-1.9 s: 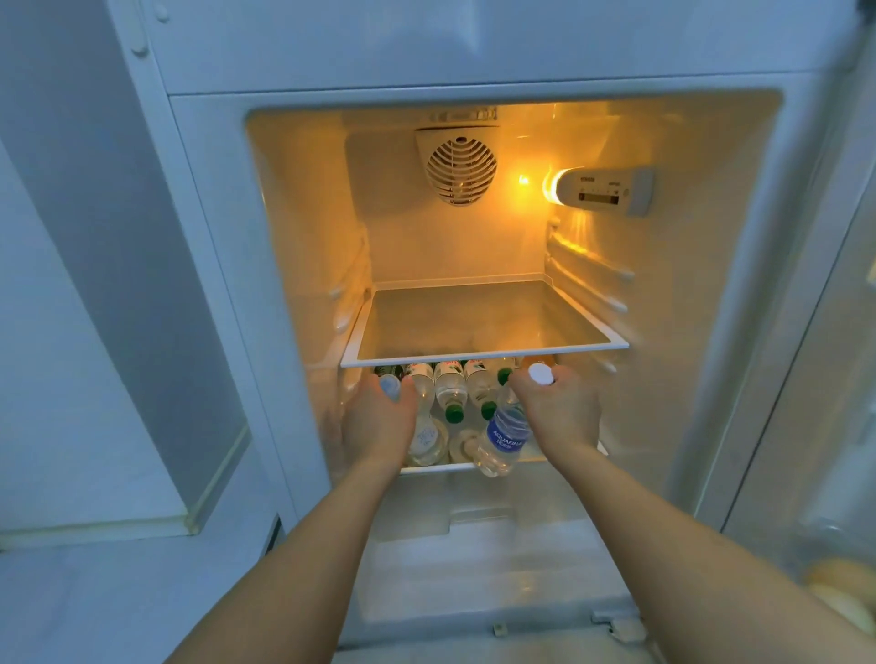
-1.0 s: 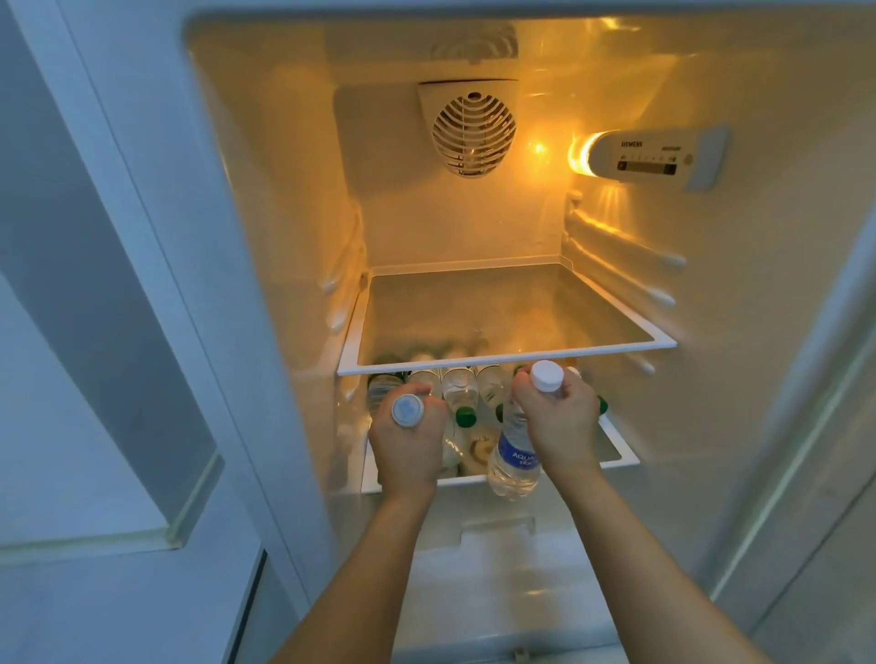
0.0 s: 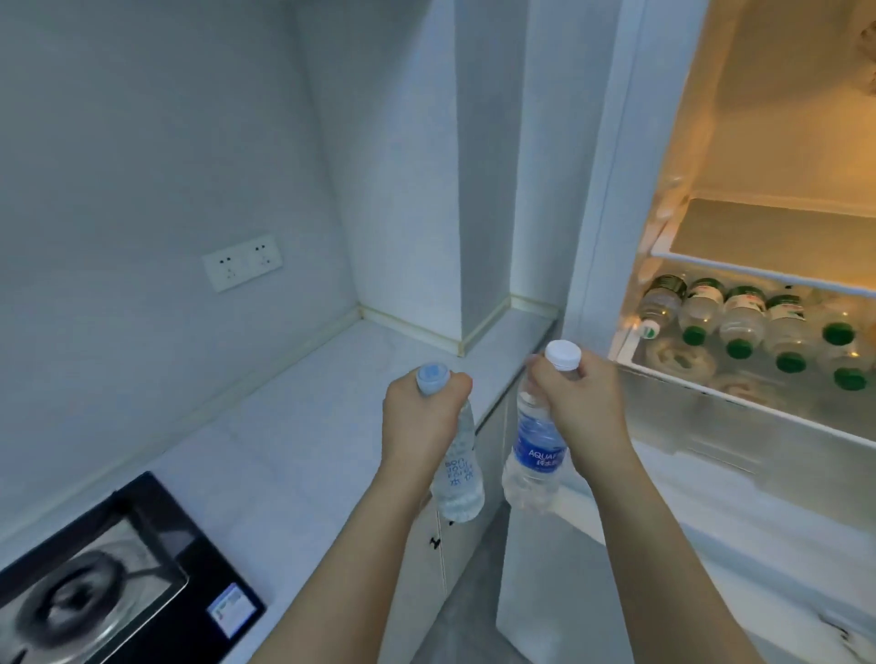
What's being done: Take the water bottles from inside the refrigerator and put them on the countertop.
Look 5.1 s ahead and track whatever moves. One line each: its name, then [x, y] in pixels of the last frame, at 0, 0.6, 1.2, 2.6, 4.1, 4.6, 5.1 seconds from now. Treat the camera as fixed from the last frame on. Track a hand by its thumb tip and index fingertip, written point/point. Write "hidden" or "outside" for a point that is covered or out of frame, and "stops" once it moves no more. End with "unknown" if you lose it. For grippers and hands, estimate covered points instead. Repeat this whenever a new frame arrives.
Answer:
water bottle with pale blue cap and label: [453, 452] outside hidden hidden hidden hidden hidden
Aquafina bottle with white cap and blue label: [541, 435] [114, 608] hidden hidden hidden hidden hidden
left hand: [463, 383]/[445, 397] outside unknown
right hand: [532, 355]/[541, 369] [75, 515]/[91, 516] unknown

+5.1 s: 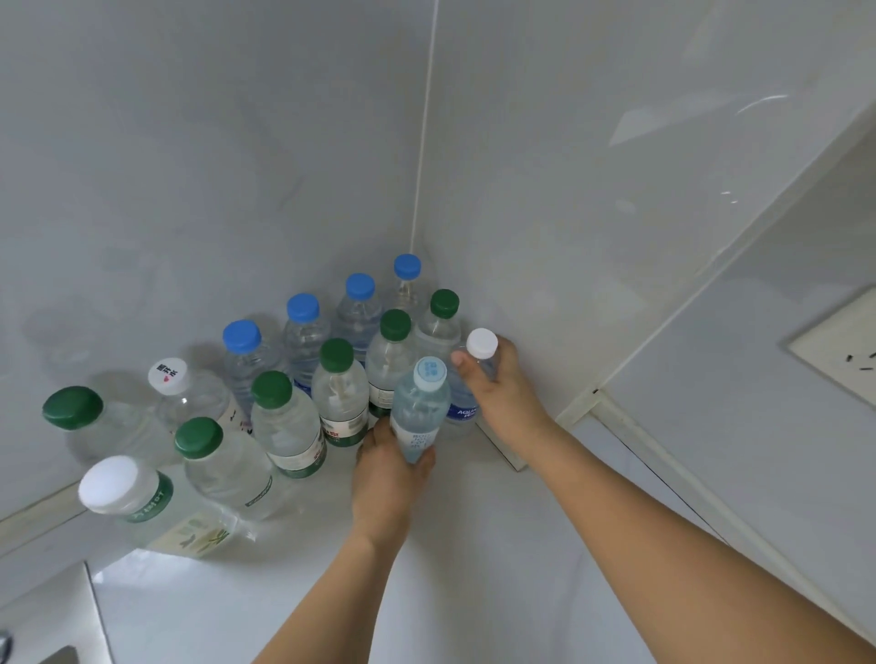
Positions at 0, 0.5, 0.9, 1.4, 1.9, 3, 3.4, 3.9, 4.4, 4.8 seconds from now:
left hand: [430, 450]/[400, 422] [487, 518]/[436, 461] outside unknown
right hand: [454, 353]/[474, 339] [599, 552]/[611, 489] outside unknown

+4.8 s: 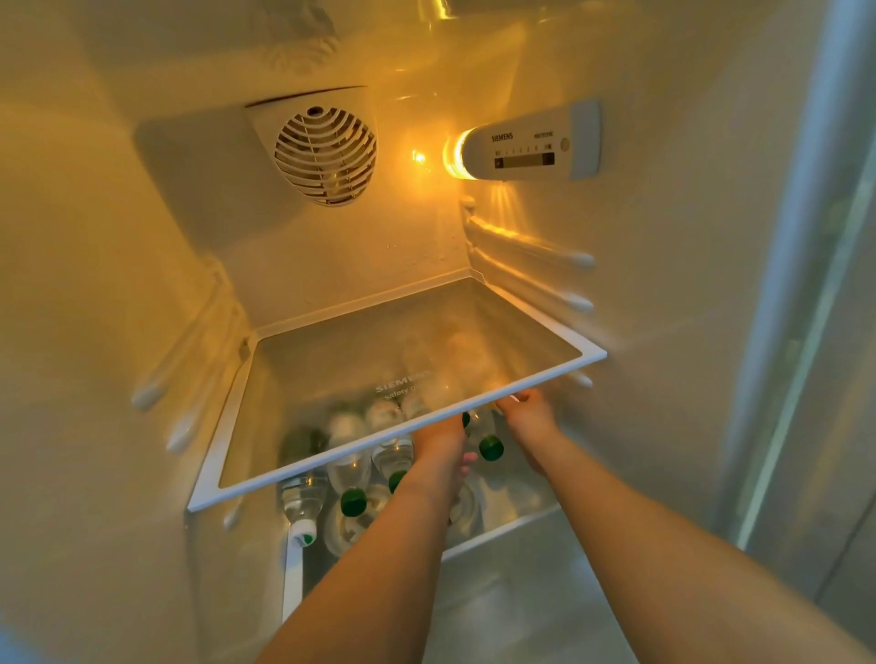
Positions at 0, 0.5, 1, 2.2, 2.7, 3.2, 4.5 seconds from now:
clear ribbed bottle with green cap: [441, 398] [453, 421] [439, 454] [337, 559] [301, 662] hidden hidden
amber drink bottle with white cap: [493, 386] [521, 405] [546, 418] [474, 505] [478, 633] outside hidden
left hand: [452, 401]/[461, 414] [478, 424]/[463, 443] [449, 482]/[438, 492] [346, 499]/[301, 494] [268, 552]/[268, 584] unknown
right hand: [494, 390]/[499, 400] [535, 397]/[535, 418] [581, 394]/[576, 405] [451, 436]/[460, 438] [449, 500]/[467, 532] outside unknown

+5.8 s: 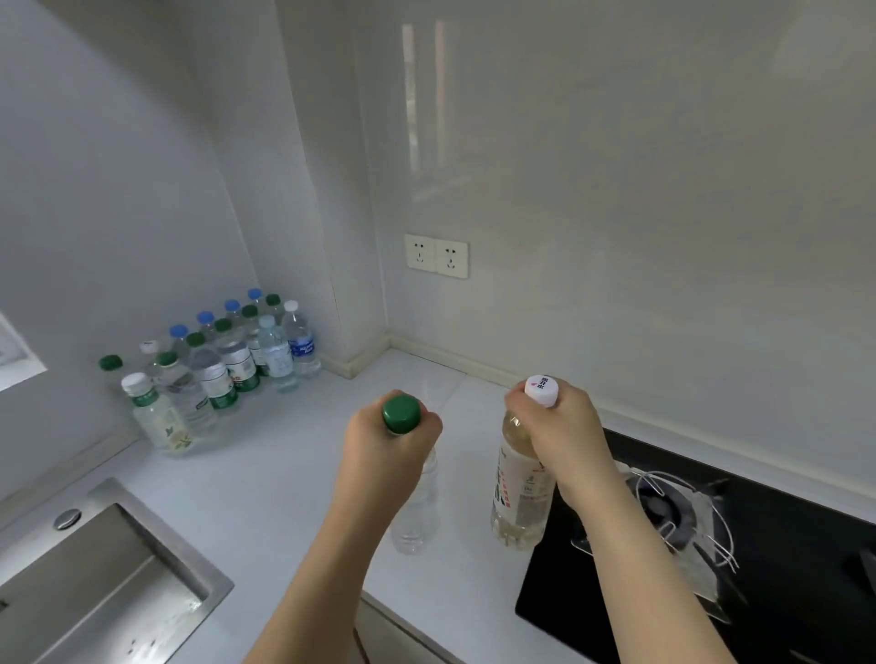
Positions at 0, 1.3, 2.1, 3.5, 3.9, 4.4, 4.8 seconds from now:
clear ribbed bottle with green cap: [411, 486] [205, 380] [207, 389] [215, 378] [215, 378] hidden hidden
amber drink bottle with white cap: [526, 468] [256, 360] [246, 373] [238, 363] [238, 363] hidden hidden
left hand: [427, 422]/[412, 434] [210, 350]/[197, 371] [224, 380]/[200, 386] [243, 378]/[214, 370] [354, 344]/[348, 323] [520, 365]/[527, 341] outside
right hand: [512, 400]/[518, 409] [243, 337]/[245, 340] [229, 357]/[248, 369] [286, 362]/[301, 356] [392, 352]/[405, 332] [562, 391]/[584, 369] outside

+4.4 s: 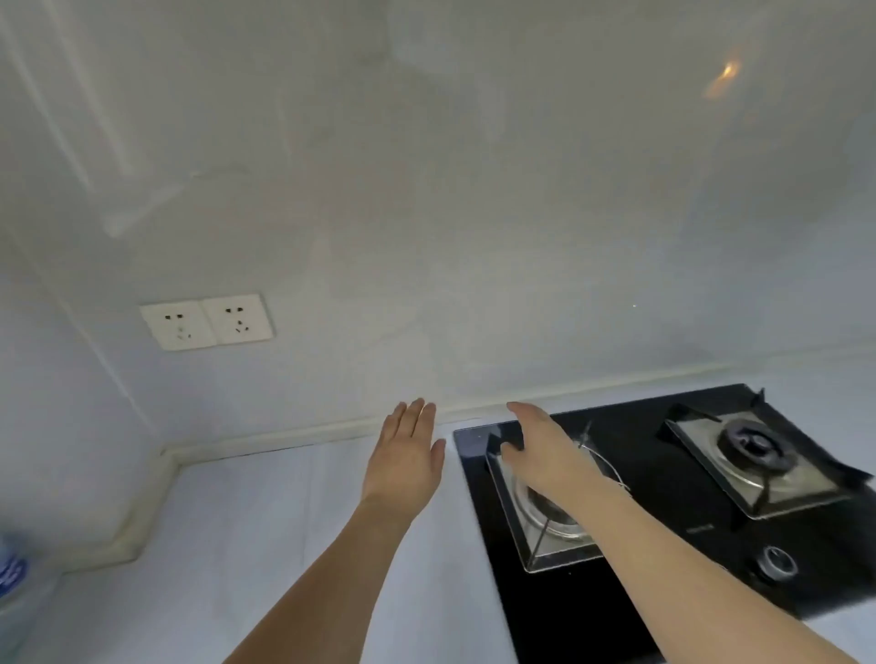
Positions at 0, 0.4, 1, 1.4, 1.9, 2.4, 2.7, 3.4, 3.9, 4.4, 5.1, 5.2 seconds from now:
left hand: [437, 431]/[425, 394] [826, 466]/[815, 418] outside outside outside outside outside outside unknown
right hand: [504, 443]/[507, 402] outside outside outside outside unknown

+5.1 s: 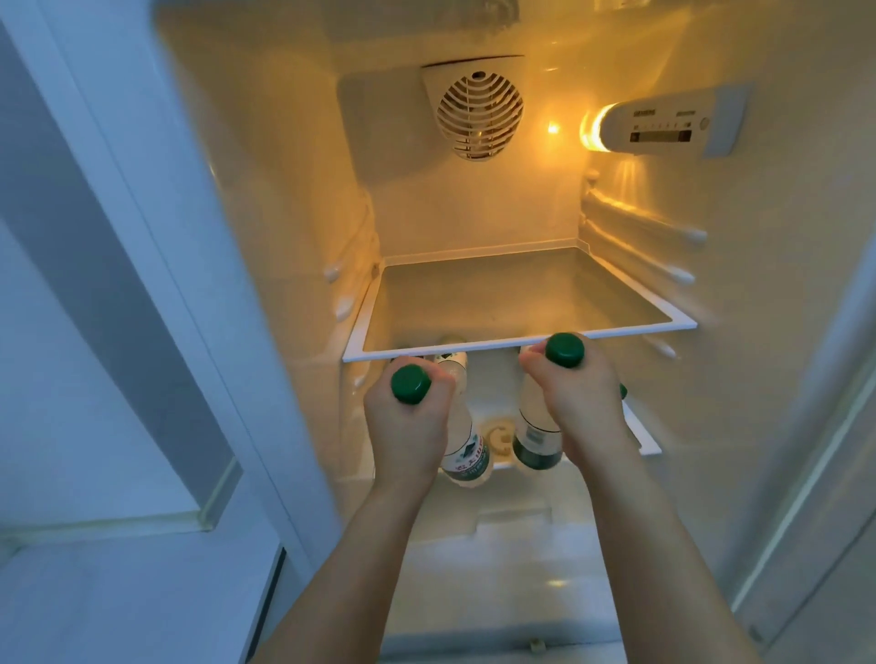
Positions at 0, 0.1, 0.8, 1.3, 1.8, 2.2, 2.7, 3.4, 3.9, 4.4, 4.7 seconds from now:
green-capped water bottle with green and white label: [452, 437] [441, 446] outside hidden hidden hidden hidden hidden hidden hidden hidden
green-capped water bottle with green and white label: [545, 413] [537, 421] outside outside hidden hidden hidden hidden hidden hidden hidden
left hand: [441, 372]/[444, 379] [429, 382]/[432, 391] outside unknown
right hand: [529, 352]/[532, 356] [513, 357]/[517, 363] [174, 626]/[206, 614] outside unknown

